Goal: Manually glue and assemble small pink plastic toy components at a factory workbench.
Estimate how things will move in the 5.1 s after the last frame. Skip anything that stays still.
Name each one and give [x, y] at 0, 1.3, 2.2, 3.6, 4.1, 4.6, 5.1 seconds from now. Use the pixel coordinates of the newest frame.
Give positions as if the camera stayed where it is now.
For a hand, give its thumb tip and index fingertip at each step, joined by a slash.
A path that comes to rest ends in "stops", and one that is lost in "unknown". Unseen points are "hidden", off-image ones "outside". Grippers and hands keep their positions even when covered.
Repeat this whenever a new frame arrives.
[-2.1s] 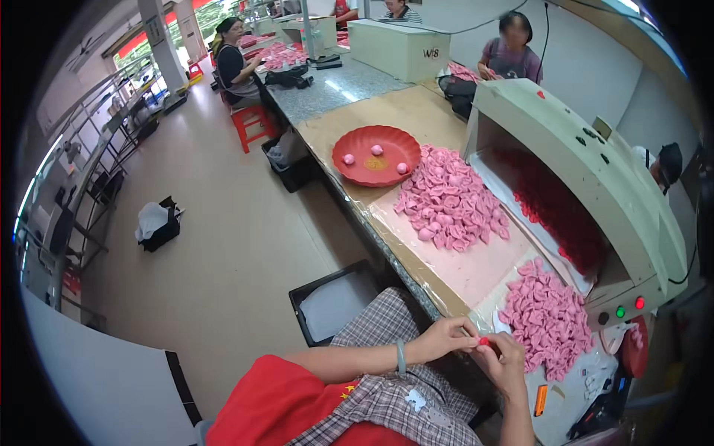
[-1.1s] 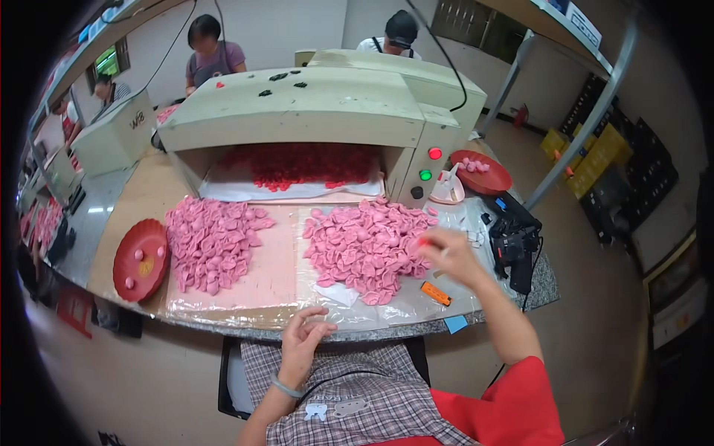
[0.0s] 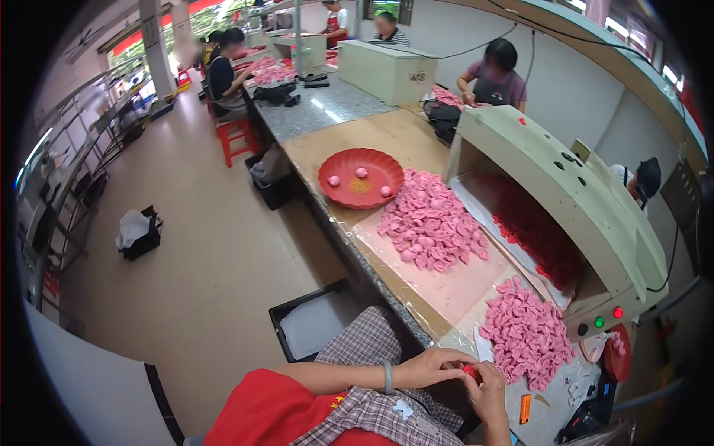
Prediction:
pink toy body with red feet: [470, 370] [457, 387] [407, 377] [453, 371] [452, 376] [455, 371] [446, 371]
left hand: [463, 373]/[475, 360] [454, 390]/[460, 381] [400, 379]/[407, 373] [445, 374]/[454, 366] [445, 375]/[456, 366] [442, 368]/[462, 365] [438, 377]/[453, 361]
right hand: [463, 376]/[470, 369] [456, 394]/[464, 391] [408, 390]/[421, 385] [449, 380]/[460, 373] [452, 380]/[465, 370] [462, 373]/[454, 363] [447, 372]/[448, 361]

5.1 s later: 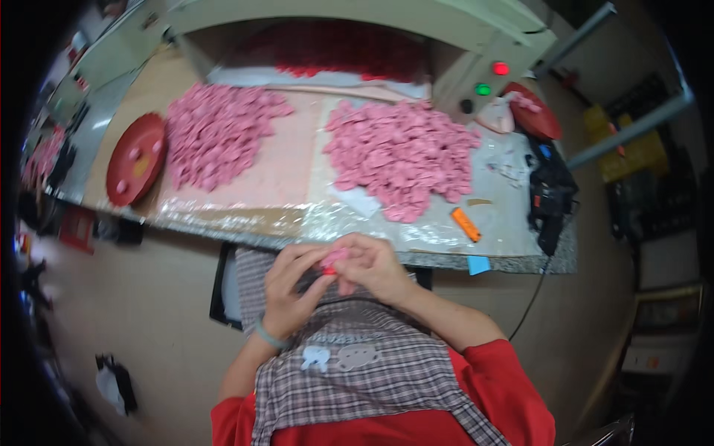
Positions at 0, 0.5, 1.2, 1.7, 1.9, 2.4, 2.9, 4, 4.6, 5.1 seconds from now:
pink toy body with red feet: [332, 263] [335, 256] [340, 264] [348, 265] [346, 261] [329, 248] [341, 257] [345, 257] stops
small translucent glue bottle: [493, 167] [493, 167] [493, 167] [502, 162] [491, 164] [392, 222] [358, 244] hidden [335, 266] [333, 268]
left hand: [331, 276]/[327, 251] [336, 270]/[335, 238] [335, 268]/[344, 244] [340, 272]/[349, 242] [336, 268]/[346, 240] [318, 259]/[328, 224] [333, 273]/[340, 234] [337, 273]/[342, 234] unknown
right hand: [336, 263]/[328, 249] [339, 255]/[342, 239] [491, 176]/[510, 159] [495, 165]/[503, 157] [491, 167]/[491, 154] [415, 220]/[404, 196] [410, 229]/[405, 188] unknown

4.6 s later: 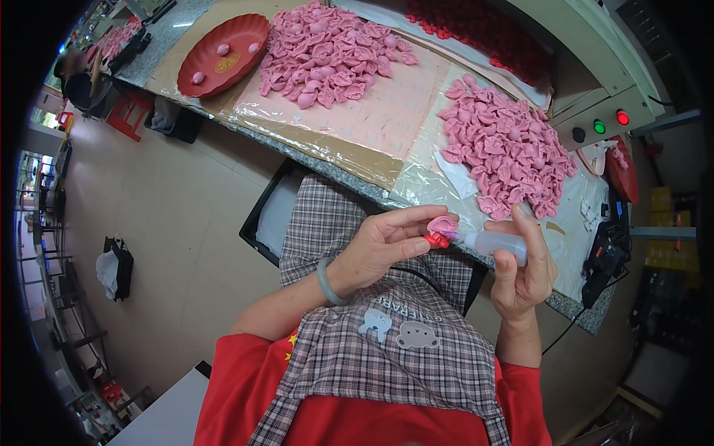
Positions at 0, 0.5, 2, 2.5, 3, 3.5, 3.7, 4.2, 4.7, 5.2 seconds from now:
pink toy body with red feet: [440, 232] [440, 233] [440, 238] [439, 235] [434, 229] [433, 226] [434, 226] [432, 225] stops
right hand: [491, 250]/[516, 205] [488, 251]/[513, 206] [497, 252]/[520, 210] [498, 257]/[526, 217] [487, 261]/[519, 224] [498, 257]/[528, 221] [494, 256]/[526, 221] [496, 258]/[527, 222] [488, 258]/[519, 222] [488, 260]/[518, 222]

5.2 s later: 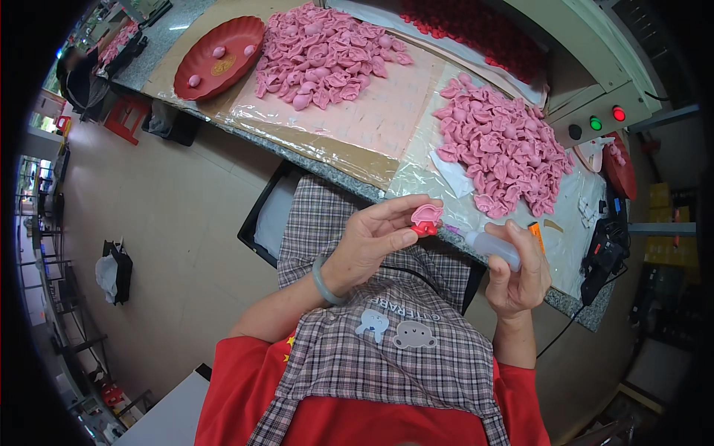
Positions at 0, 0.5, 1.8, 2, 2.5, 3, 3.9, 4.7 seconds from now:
small translucent glue bottle: [494, 248] [490, 247] [498, 240] [495, 242] [489, 243] [529, 208] [579, 208] [579, 208]
left hand: [416, 236]/[427, 195] [417, 237]/[426, 195] [414, 230]/[426, 197] [415, 229]/[427, 198] [414, 230]/[427, 201] [408, 235]/[418, 203] [421, 240]/[433, 209] [411, 236]/[424, 207]
right hand: [484, 258]/[513, 219] [480, 256]/[506, 219] [501, 246]/[513, 207] [497, 248]/[509, 209] [488, 249]/[503, 210] [513, 215]/[529, 195] [572, 222]/[576, 218] [469, 215]/[476, 210]

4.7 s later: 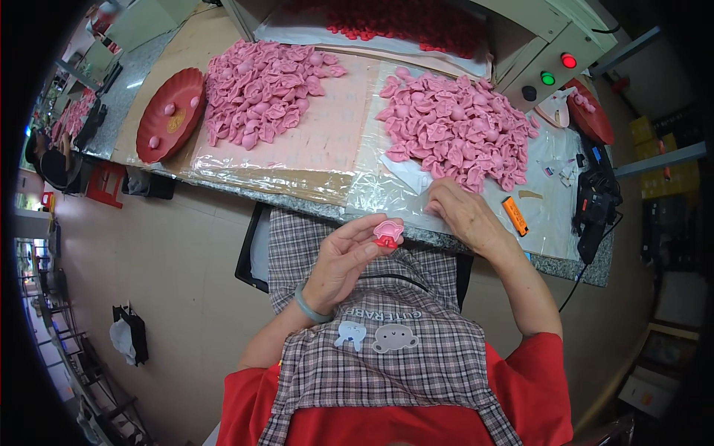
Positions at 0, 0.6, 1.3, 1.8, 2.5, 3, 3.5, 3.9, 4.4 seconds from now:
pink toy body with red feet: [387, 234] [370, 225] [386, 239] [393, 242] [385, 231] [388, 228] [393, 234] stops
pink plastic half shell: hidden [412, 207] [398, 233] [397, 237] [392, 226] [393, 223] [389, 230] stops
left hand: [375, 246]/[383, 214] [357, 236]/[364, 205] [376, 245]/[383, 220] [384, 250]/[389, 223] [374, 232]/[383, 211] [375, 235]/[383, 211] [381, 241]/[381, 224] [384, 246]/[383, 232] [384, 243]/[383, 230]
right hand: [435, 209]/[440, 202] [417, 211]/[420, 196] [405, 244]/[399, 222] [407, 246]/[398, 228] [391, 244]/[386, 213] [394, 234]/[390, 211] [394, 242]/[391, 218] [394, 248]/[391, 224] [396, 245]/[394, 223]

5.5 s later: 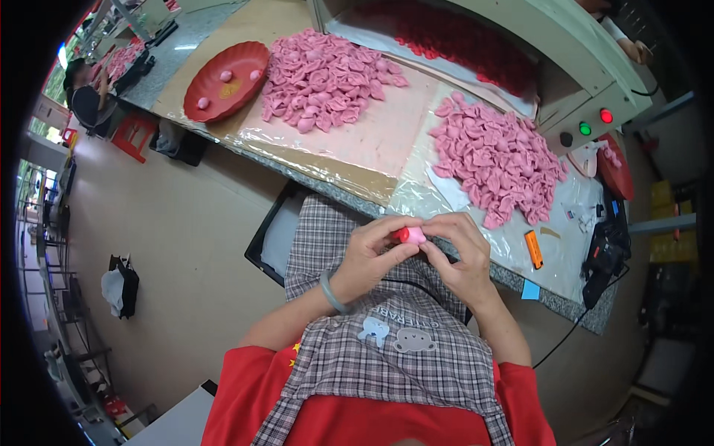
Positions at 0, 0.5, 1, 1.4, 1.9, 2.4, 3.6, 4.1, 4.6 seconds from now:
pink toy body with red feet: [408, 235] [412, 254] [416, 252] [419, 249] [431, 245] [434, 247] [418, 237] [415, 240] [410, 241]
pink plastic half shell: [416, 235] [421, 254] [424, 252] [428, 248] [435, 244] hidden [423, 238] [420, 241] [415, 242]
left hand: [414, 248]/[419, 222] [420, 264]/[423, 243] unknown
right hand: [425, 244]/[430, 231] [433, 257]/[435, 251] [433, 255]/[438, 251] [439, 251]/[443, 247] [434, 259]/[437, 235] [436, 252]/[435, 234] [437, 243]/[436, 234] [433, 243]/[431, 234] [426, 245]/[424, 235]

